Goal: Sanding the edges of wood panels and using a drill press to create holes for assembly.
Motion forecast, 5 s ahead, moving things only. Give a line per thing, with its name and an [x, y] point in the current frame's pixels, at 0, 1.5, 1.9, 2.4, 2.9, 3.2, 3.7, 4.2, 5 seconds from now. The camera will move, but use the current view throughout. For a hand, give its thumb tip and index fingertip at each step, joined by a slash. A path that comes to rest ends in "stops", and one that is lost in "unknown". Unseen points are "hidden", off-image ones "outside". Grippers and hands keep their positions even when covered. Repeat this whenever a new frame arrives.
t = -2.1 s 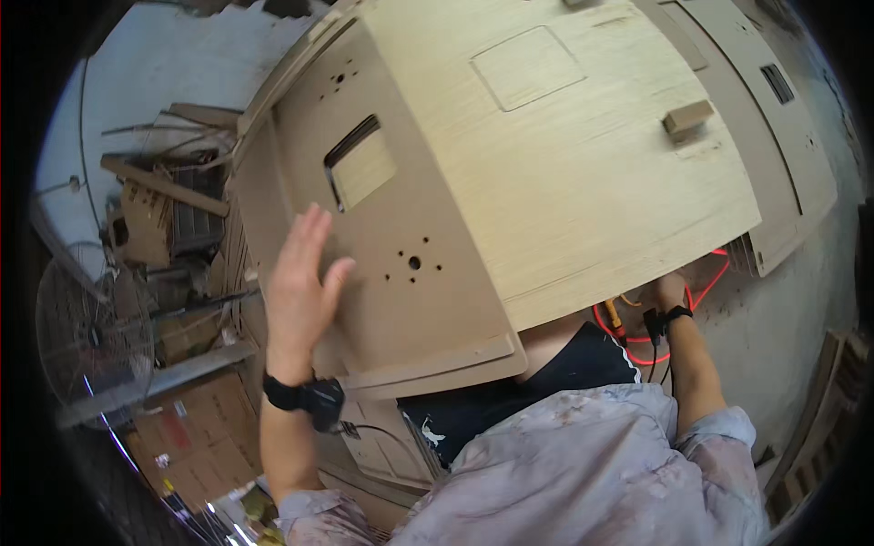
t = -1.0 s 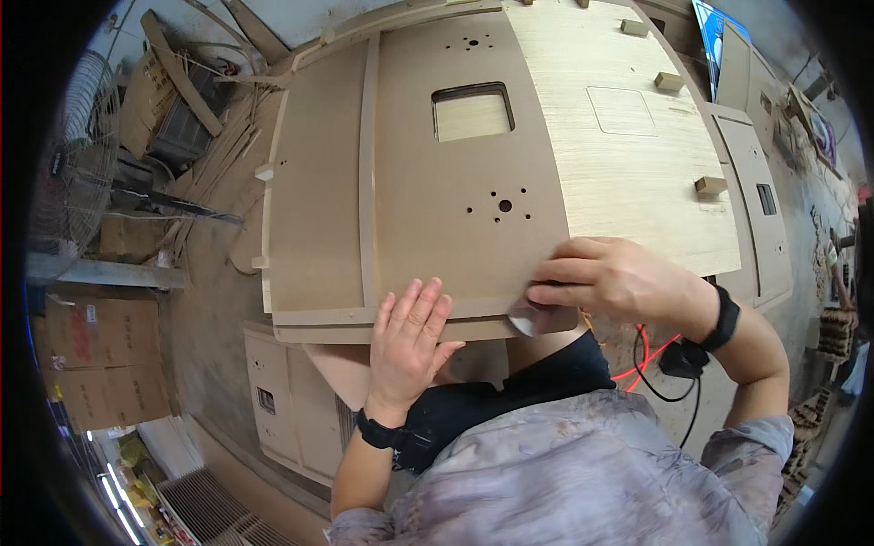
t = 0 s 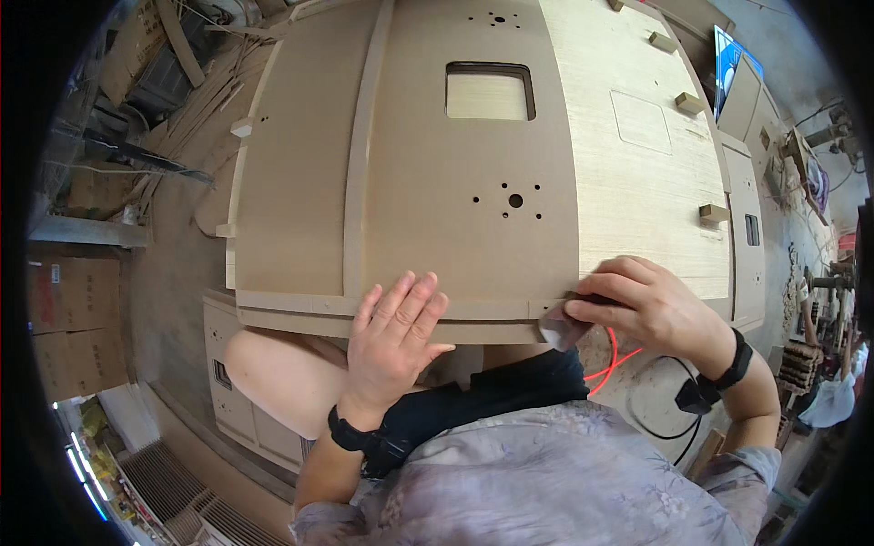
folded dark red sandpaper: [563, 325] [319, 294] [525, 281] [644, 207] [598, 77] [532, 27] hidden [669, 96] [640, 252]
brown fiberboard panel with square cutout: [403, 171] [403, 171] [403, 171] [403, 171] [321, 140] [124, 97] [268, 40] [462, 173] [497, 189]
left hand: [444, 347]/[442, 293] [306, 310]/[272, 267] [338, 319]/[286, 269] [427, 308]/[441, 276] [158, 445]/[109, 410] unknown
right hand: [611, 325]/[579, 303] [361, 307]/[333, 279] [582, 301]/[540, 271] [656, 216]/[636, 196] [603, 72]/[589, 75] [551, 18]/[535, 8] unknown

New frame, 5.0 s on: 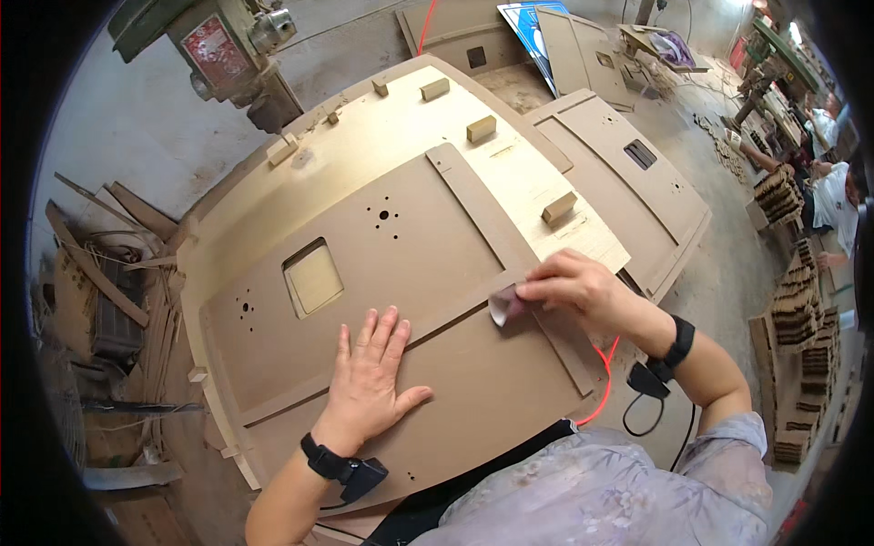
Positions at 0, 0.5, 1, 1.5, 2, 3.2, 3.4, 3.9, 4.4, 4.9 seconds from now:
folded dark red sandpaper: [507, 303] [512, 329] [500, 299] [499, 247] [453, 198] hidden hidden hidden hidden hidden
brown fiberboard panel with square cutout: [389, 314] [389, 314] [389, 314] [389, 314] [389, 314] [389, 314] [389, 314] [389, 314] [372, 338] [386, 291]
left hand: [427, 394]/[403, 322] [430, 395]/[407, 324] [436, 395]/[411, 324] [432, 394]/[408, 327] [439, 393]/[413, 328] [339, 398]/[310, 335] [237, 443]/[203, 416] [268, 496]/[271, 495] [272, 458]/[263, 465] [274, 459]/[279, 475]
right hand: [551, 306]/[527, 292] [556, 323]/[529, 317] [541, 295]/[518, 280] [538, 253]/[516, 234] [474, 194]/[458, 188] [575, 363]/[577, 351] [581, 387]/[577, 380] [593, 347]/[592, 346] [640, 297]/[618, 310] [580, 287]/[579, 265]

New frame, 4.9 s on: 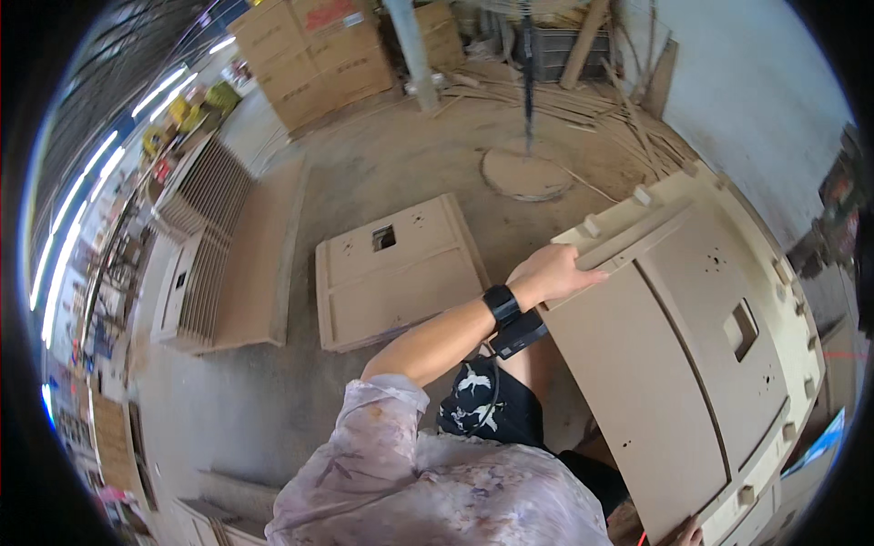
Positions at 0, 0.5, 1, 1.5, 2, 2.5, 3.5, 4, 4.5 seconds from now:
brown fiberboard panel with square cutout: [676, 362] [607, 154] [390, 199] [405, 263] [408, 269] [399, 277] [404, 264] [403, 270] [406, 277]
left hand: [602, 277]/[565, 270] [403, 143]/[393, 162] [283, 266]/[289, 279] [329, 317]/[328, 333] [345, 329]/[335, 340] [348, 327]/[341, 342] [323, 346]/[331, 356] [313, 344]/[319, 360] [322, 372]/[325, 367]
right hand: [688, 520]/[694, 517] [777, 357]/[773, 355] [532, 211]/[556, 210] [509, 256]/[521, 255] [514, 266]/[527, 267] [515, 263]/[534, 259] [491, 276]/[508, 277] [483, 283]/[497, 287] [491, 313]/[508, 301]

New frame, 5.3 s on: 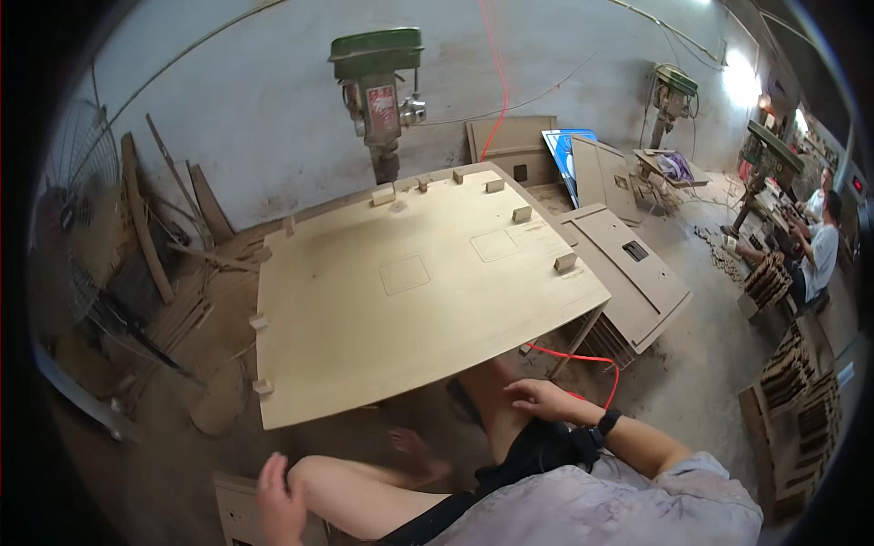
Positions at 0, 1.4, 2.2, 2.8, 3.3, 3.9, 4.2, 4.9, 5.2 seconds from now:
brown fiberboard panels with square cutout and blue underside: [617, 276] [621, 267] [625, 252] [626, 243] [647, 235] [631, 272] [580, 320] [501, 320] [502, 307]
left hand: [295, 483]/[275, 465] [582, 380]/[586, 369] [600, 315]/[603, 316] [608, 291]/[611, 293] [621, 266]/[618, 265] [546, 355]/[537, 345] [456, 426]/[456, 419] [398, 456]/[379, 427] [375, 444]/[362, 429]
right hand: [516, 404]/[509, 388] [630, 352]/[625, 360] [646, 315]/[634, 313] [647, 290]/[641, 286] [662, 293]/[655, 285] [631, 353]/[626, 333] [546, 399]/[531, 383] [576, 404]/[569, 391] [588, 372]/[584, 360]

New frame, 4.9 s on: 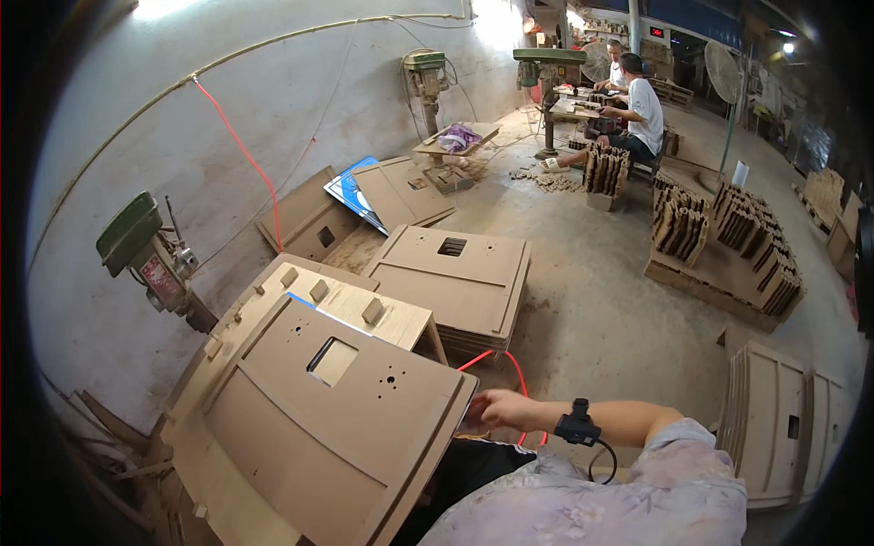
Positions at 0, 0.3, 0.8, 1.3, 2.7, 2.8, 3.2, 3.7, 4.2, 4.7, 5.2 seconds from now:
brown fiberboard panels with square cutout and blue underside: [328, 416] [320, 413] [324, 414] [325, 410] [324, 408] [323, 411] [316, 408] [309, 393] [300, 403] stops
left hand: outside/[337, 541] outside outside outside outside outside outside outside outside/[310, 541] [363, 537]/[310, 534] [364, 532]/[318, 532]
right hand: [475, 418]/[463, 411] [461, 388]/[453, 379] [455, 371]/[447, 379] [455, 369]/[444, 376] [464, 378]/[453, 376] [462, 379]/[451, 378] [453, 371]/[440, 372] [443, 359]/[428, 362] [446, 345]/[431, 352] [447, 332]/[432, 342] [439, 332]/[433, 337]

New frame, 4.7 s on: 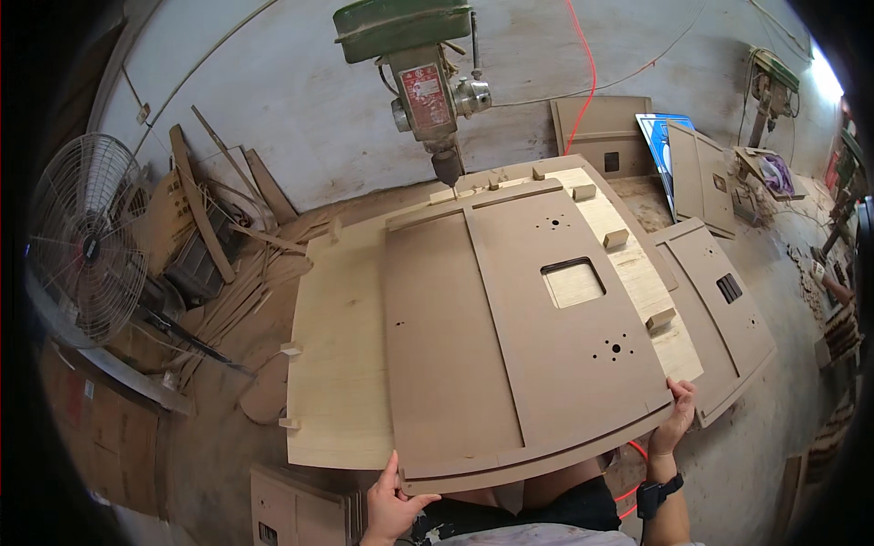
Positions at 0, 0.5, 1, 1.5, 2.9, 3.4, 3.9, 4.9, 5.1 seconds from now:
brown fiberboard panels with square cutout and blue underside: [512, 328] [516, 332] [514, 330] [512, 317] [517, 350] [516, 352] [517, 354] [510, 336] [507, 330]
left hand: [440, 495]/[393, 452] [445, 493]/[401, 455] [375, 331]/[371, 321] [385, 269]/[391, 277] [420, 502]/[408, 473] [426, 497]/[408, 477] [430, 499]/[408, 475] [387, 288]/[388, 285] [390, 293]/[392, 289]
right hand: [690, 393]/[666, 382] [686, 389]/[672, 380] [699, 393]/[685, 375] [694, 391]/[680, 378] [691, 413]/[694, 392] [684, 414]/[691, 394] [683, 415]/[692, 396] [683, 420]/[691, 393] [643, 298]/[644, 270]

